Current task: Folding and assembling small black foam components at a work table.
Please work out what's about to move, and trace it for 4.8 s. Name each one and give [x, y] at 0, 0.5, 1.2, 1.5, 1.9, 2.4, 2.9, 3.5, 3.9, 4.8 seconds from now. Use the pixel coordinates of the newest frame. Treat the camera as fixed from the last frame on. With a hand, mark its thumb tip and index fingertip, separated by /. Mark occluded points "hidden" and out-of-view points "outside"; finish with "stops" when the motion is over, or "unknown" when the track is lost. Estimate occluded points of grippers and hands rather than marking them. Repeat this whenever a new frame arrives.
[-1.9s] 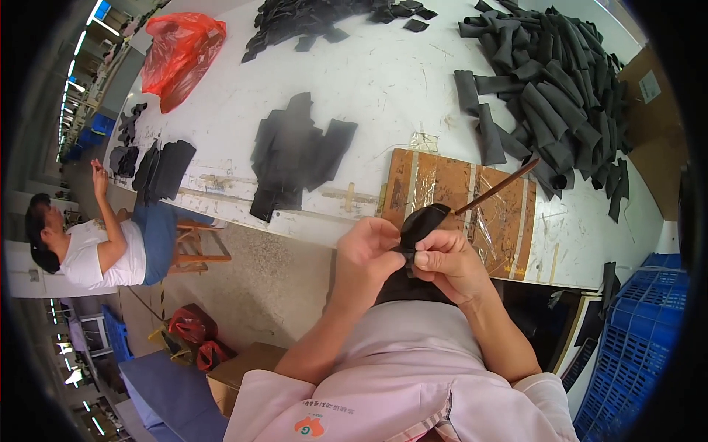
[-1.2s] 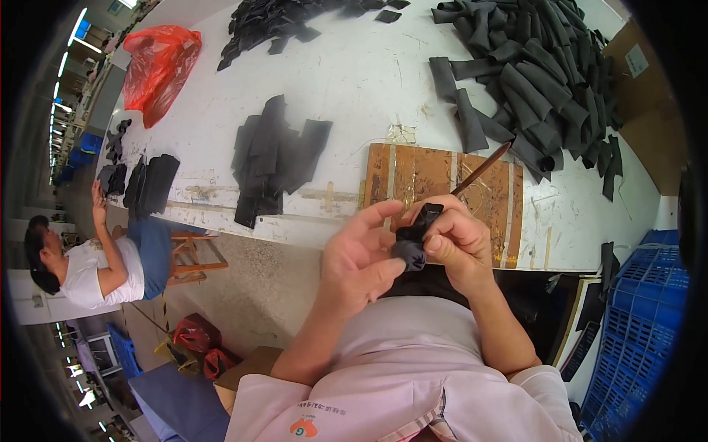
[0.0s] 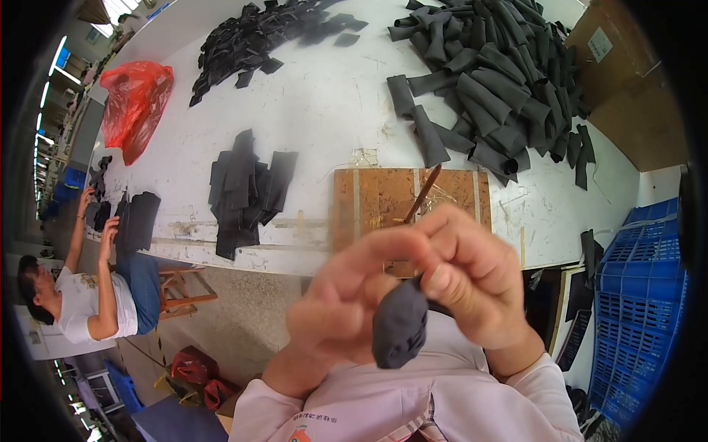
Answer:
black fabric sleeve: [399, 323] [420, 190] [438, 196] [402, 191] [430, 189] [398, 183] [409, 192] hidden hidden hidden
black fabric sleeve: [278, 182] [278, 182] [278, 182] [278, 182] [278, 182] [278, 182] [278, 182] [288, 178] [371, 241] [381, 226]
left hand: [345, 318]/[414, 232] [397, 193]/[405, 169] [418, 190]/[419, 177] [385, 196]/[392, 178] [452, 201]/[445, 190] [360, 171]/[381, 166] [385, 175]/[398, 170] [289, 200]/[284, 196] [343, 256]/[349, 250] [356, 263]/[353, 258]
right hand: [418, 273]/[422, 274] [431, 175]/[427, 198] [431, 190]/[435, 186] [415, 217]/[437, 211] [418, 221]/[432, 202] [420, 207]/[445, 204] [416, 216]/[443, 217] [419, 236]/[409, 251] [378, 235]/[365, 230] [357, 273]/[362, 255]

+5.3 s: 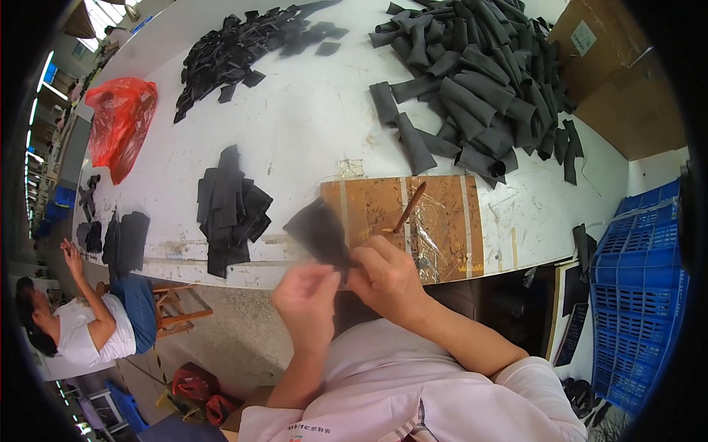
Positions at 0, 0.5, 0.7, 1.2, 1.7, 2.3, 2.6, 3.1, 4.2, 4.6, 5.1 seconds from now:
black fabric sleeve: [321, 234] [346, 252] [363, 302] [385, 267] [402, 197] [408, 208] [384, 202] [425, 201] [396, 203] hidden hidden
black fabric sleeve: hidden hidden hidden hidden hidden hidden hidden hidden hidden [251, 194] [313, 218]
left hand: [330, 276]/[324, 270] [320, 267]/[317, 251] [353, 305]/[358, 267] [376, 263]/[368, 252] [372, 185]/[399, 168] [389, 205]/[379, 178] [374, 209]/[377, 198] [436, 212]/[429, 195] [365, 190]/[377, 186] [281, 211]/[264, 199] [269, 207]/[274, 199]
right hand: [355, 270]/[359, 263] [353, 260]/[357, 272] [368, 263]/[370, 275] [396, 258]/[406, 259] [417, 175]/[411, 202] [404, 185]/[402, 207] [398, 221]/[424, 206] [401, 226]/[402, 216] [405, 231]/[425, 229] [509, 130]/[473, 145] [357, 260]/[346, 257]

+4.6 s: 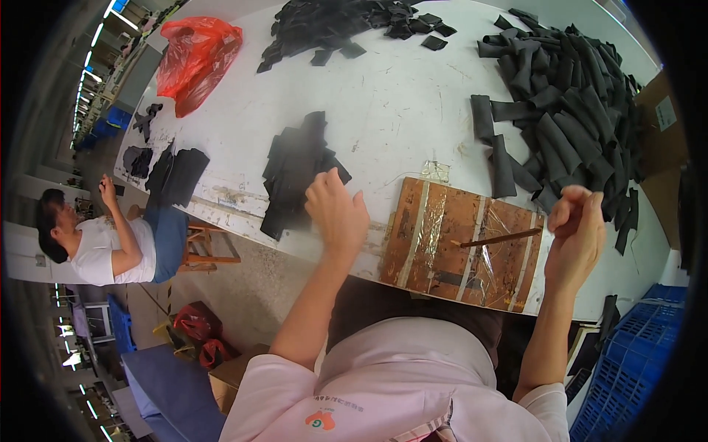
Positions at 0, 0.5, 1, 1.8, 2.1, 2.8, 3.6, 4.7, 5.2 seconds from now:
black fabric sleeve: [330, 166] [396, 212] [424, 243] [434, 257] [428, 260] [441, 282] [430, 254] [517, 269] [483, 203]
left hand: [354, 191]/[342, 175] [355, 188]/[362, 181] [394, 241]/[411, 231] [436, 287]/[419, 275] [432, 272]/[422, 270] [434, 283]/[432, 278] [419, 272]/[418, 258] [486, 233]/[538, 205] [457, 187]/[479, 173]
right hand: [597, 193]/[562, 193] [426, 267]/[413, 259] [426, 253]/[421, 251] [420, 261]/[440, 267] [430, 273]/[446, 274] [435, 300]/[447, 282] [440, 278]/[435, 284] [553, 237]/[540, 253] [510, 201]/[504, 227]

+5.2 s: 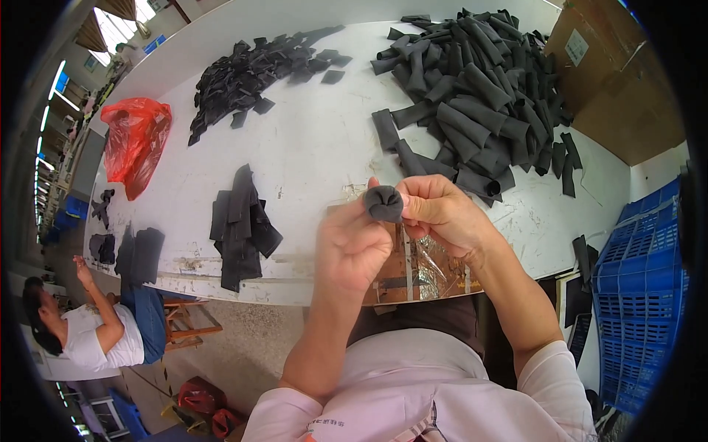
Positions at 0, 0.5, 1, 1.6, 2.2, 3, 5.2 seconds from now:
black fabric sleeve: [383, 204] [414, 225] [375, 196] [395, 230] [374, 218] [381, 219] [511, 201]
left hand: [360, 199]/[373, 181] [390, 223]/[387, 191] [355, 203]/[367, 180] [381, 237]/[389, 222] [362, 226]/[368, 218] [354, 205]/[372, 197] [320, 261]/[325, 250]
right hand: [401, 193]/[408, 218] [406, 205]/[408, 221] [395, 191]/[403, 213] [400, 219]/[403, 234] [393, 243]/[413, 231] [395, 248]/[419, 239] [346, 292]/[352, 288]

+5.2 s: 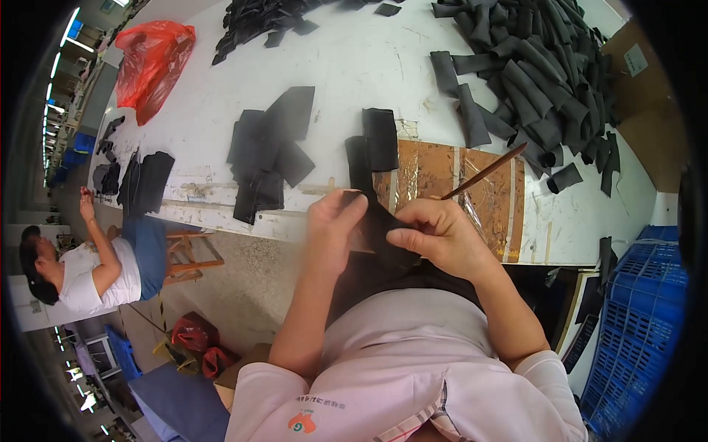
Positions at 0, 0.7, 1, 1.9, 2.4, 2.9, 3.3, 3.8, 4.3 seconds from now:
black fabric sleeve: [385, 234] [408, 220] [416, 218] [406, 210] [392, 195] [400, 218] [425, 242] [524, 205] [472, 170]
left hand: [362, 198]/[367, 186] [367, 205]/[379, 202] [379, 221]/[371, 208] [394, 225]/[394, 223] [391, 228]/[385, 215] [384, 227]/[377, 208] [431, 260]/[429, 225] [481, 169]/[535, 114] [463, 147]/[449, 112]
right hand: [391, 239]/[395, 235] [404, 226]/[402, 222] [407, 223]/[422, 223] [412, 252]/[427, 238] [414, 229]/[416, 218] [411, 232]/[414, 240] [444, 238]/[443, 240] [562, 146]/[549, 171] [474, 152]/[471, 173]

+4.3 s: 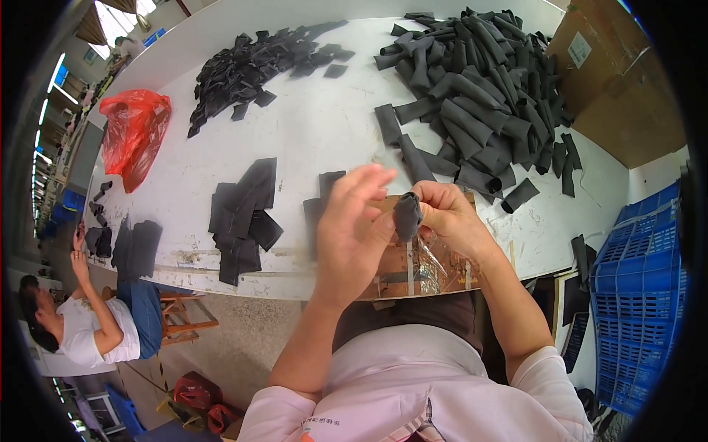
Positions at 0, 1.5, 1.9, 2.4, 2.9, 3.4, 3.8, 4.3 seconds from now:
black fabric sleeve: [407, 217] [390, 209] hidden hidden hidden hidden hidden hidden
black fabric sleeve: [331, 185] [331, 185] [336, 199] [337, 211] [364, 252] [366, 265] [374, 262] [365, 281]
left hand: [389, 201]/[374, 173] [353, 194]/[364, 185] [326, 185]/[311, 183] [305, 215]/[311, 203] [361, 290]/[368, 293] [357, 280]/[359, 290] [348, 288]/[354, 280] [350, 282]/[351, 279]
right hand: [405, 202]/[408, 219] [399, 245]/[417, 237] [470, 176]/[445, 200] [363, 270]/[358, 259] [366, 262]/[375, 261] [389, 274]/[385, 269] [389, 280]/[386, 269] [374, 303]/[382, 280]

